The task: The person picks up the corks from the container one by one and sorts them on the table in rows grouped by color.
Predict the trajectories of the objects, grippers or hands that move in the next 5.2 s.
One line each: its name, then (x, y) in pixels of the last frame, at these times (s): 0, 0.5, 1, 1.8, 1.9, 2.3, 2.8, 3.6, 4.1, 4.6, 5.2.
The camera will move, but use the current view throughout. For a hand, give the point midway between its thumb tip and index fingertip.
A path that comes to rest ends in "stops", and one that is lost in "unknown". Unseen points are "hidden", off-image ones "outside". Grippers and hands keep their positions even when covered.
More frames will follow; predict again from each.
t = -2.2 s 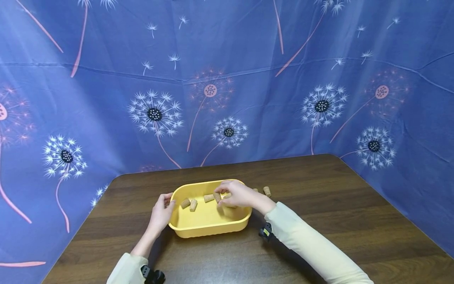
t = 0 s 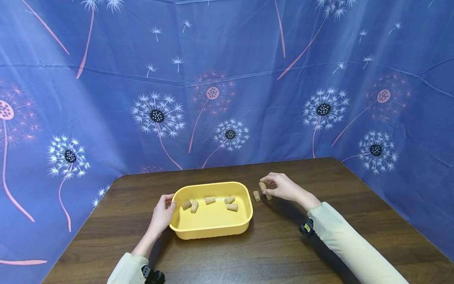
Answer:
tan cork: (262, 187) (270, 188) (276, 191) stops
right hand: (268, 188) (275, 189) (281, 192) (282, 194) (282, 194) (283, 195) (284, 195) (284, 193) (284, 191) (282, 188) (262, 186)

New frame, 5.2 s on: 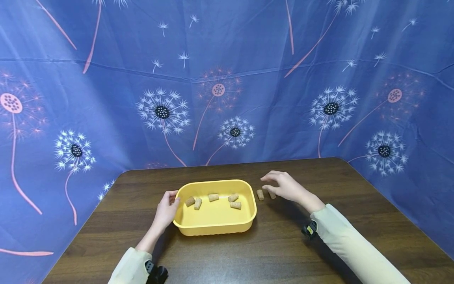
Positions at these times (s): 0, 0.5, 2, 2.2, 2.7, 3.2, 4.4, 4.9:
tan cork: (189, 202) (189, 202) (189, 202) (189, 202) (189, 202) (189, 202) (192, 206) (190, 211)
right hand: (267, 185) (245, 191) (203, 196) (201, 196) (195, 199) (192, 204) (196, 210) (196, 212)

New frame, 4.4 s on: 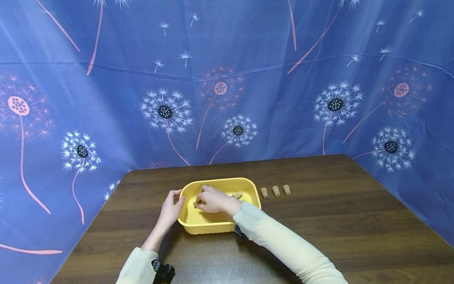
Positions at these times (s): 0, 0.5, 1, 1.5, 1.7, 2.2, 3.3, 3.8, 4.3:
tan cork: (196, 204) (194, 210) (193, 211) (196, 214) (195, 215) (197, 215) (202, 214) (209, 204) (216, 201)
right hand: (200, 208) (200, 210) (198, 216) (199, 213) (198, 216) (199, 218) (206, 216) (212, 206) (220, 204)

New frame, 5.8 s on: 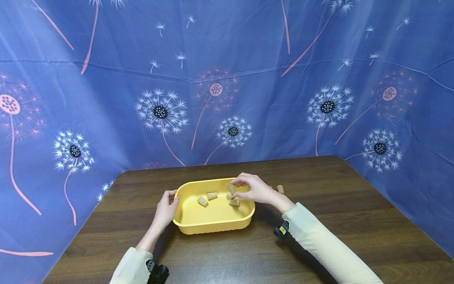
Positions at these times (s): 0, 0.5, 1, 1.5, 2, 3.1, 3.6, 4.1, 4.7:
tan cork: (232, 189) (240, 186) (251, 184) (263, 183) (274, 186) (290, 189) stops
right hand: (237, 191) (246, 188) (256, 185) (269, 184) (280, 186) (297, 188) stops

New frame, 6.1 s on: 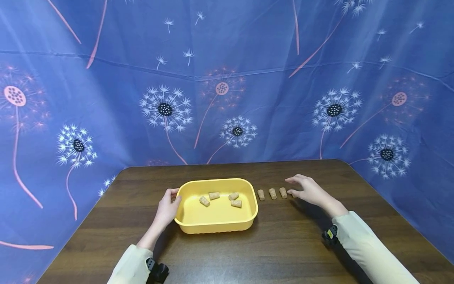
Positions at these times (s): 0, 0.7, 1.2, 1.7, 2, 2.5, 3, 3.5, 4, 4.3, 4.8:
right hand: (293, 187) (277, 187) (264, 187) (248, 188) (239, 190) (232, 195) (232, 198) (235, 203) (238, 205) (237, 207) (234, 207)

